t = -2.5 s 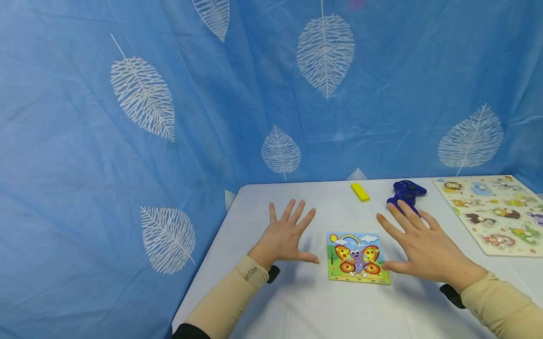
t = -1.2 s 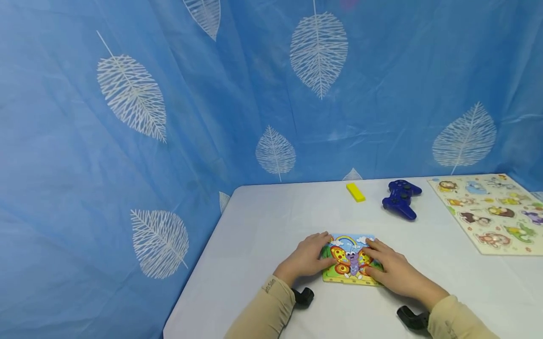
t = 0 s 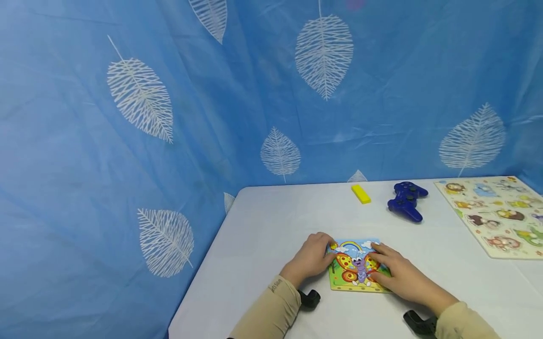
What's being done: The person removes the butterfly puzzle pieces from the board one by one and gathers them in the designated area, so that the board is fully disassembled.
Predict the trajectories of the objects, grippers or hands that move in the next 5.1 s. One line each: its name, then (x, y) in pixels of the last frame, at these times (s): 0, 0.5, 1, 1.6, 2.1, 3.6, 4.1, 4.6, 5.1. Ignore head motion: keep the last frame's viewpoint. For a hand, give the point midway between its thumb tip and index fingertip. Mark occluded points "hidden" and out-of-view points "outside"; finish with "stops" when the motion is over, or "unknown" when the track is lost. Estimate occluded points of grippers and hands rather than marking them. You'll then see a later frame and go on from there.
sun corner puzzle piece: (338, 248) (336, 247) (337, 246) (336, 247) (338, 245) (281, 243) stops
left hand: (339, 251) (337, 250) (339, 249) (340, 248) (342, 247) (281, 238) (278, 239) (276, 240) (298, 233)

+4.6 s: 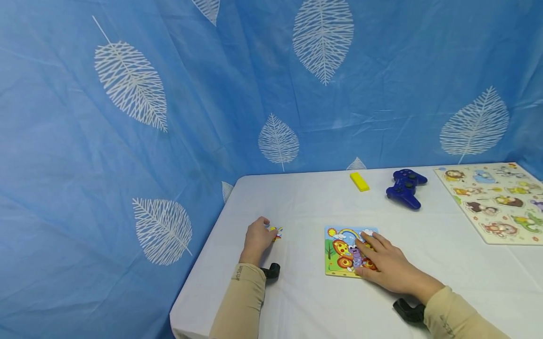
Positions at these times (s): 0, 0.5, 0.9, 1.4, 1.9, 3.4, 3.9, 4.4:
rainbow puzzle piece: (350, 234) (350, 234) (350, 234) (351, 235) (351, 235) (329, 226) (304, 230) (300, 230)
left hand: (275, 229) (296, 222) (343, 236) (343, 237) (343, 236) (321, 223) (296, 226) (294, 227)

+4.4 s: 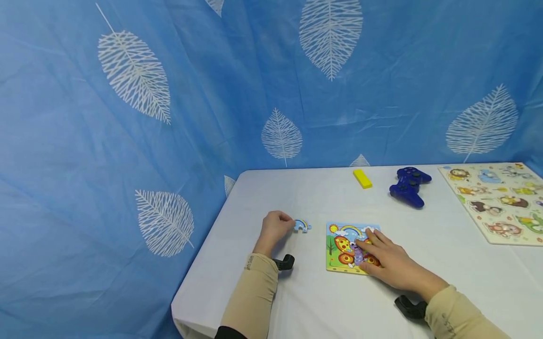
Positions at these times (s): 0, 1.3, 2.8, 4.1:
left hand: (295, 223) (293, 225) (349, 226) (354, 232)

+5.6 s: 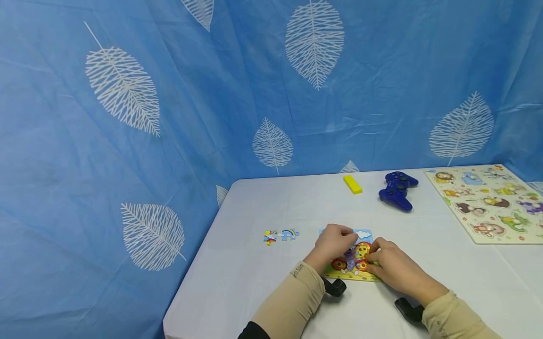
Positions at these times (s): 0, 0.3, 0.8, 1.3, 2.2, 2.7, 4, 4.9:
cloud corner puzzle piece: (362, 235) (372, 227) (373, 226) (373, 223) (353, 224) (268, 245) (308, 234) (310, 234)
left hand: (361, 239) (359, 236) (367, 228) (377, 225) (350, 221) (266, 243) (304, 232) (306, 233)

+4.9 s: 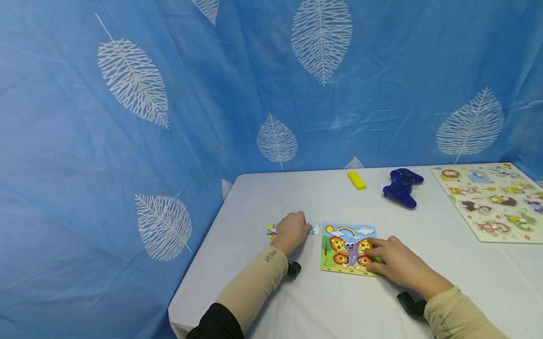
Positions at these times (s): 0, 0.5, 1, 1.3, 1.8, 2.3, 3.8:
left hand: (309, 228) (336, 249) stops
right hand: (367, 264) (368, 263) (353, 257) (353, 261) (353, 260) (352, 261) (346, 271)

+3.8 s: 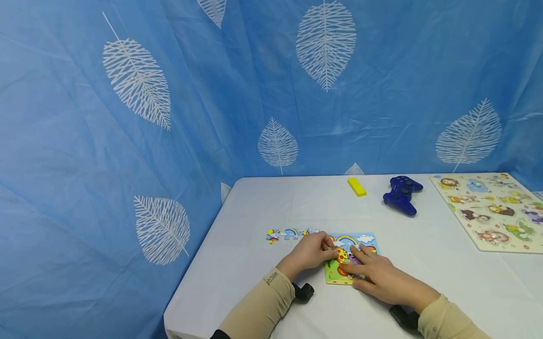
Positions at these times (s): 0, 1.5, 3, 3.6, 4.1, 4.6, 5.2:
green and yellow wing puzzle piece: (339, 253) (277, 251) (273, 255) stops
left hand: (338, 254) (277, 246) (279, 248) (342, 246) (348, 250) (355, 247) (355, 252)
right hand: (347, 277) (347, 279) (348, 278) (348, 277) (360, 263) (364, 272) (364, 273)

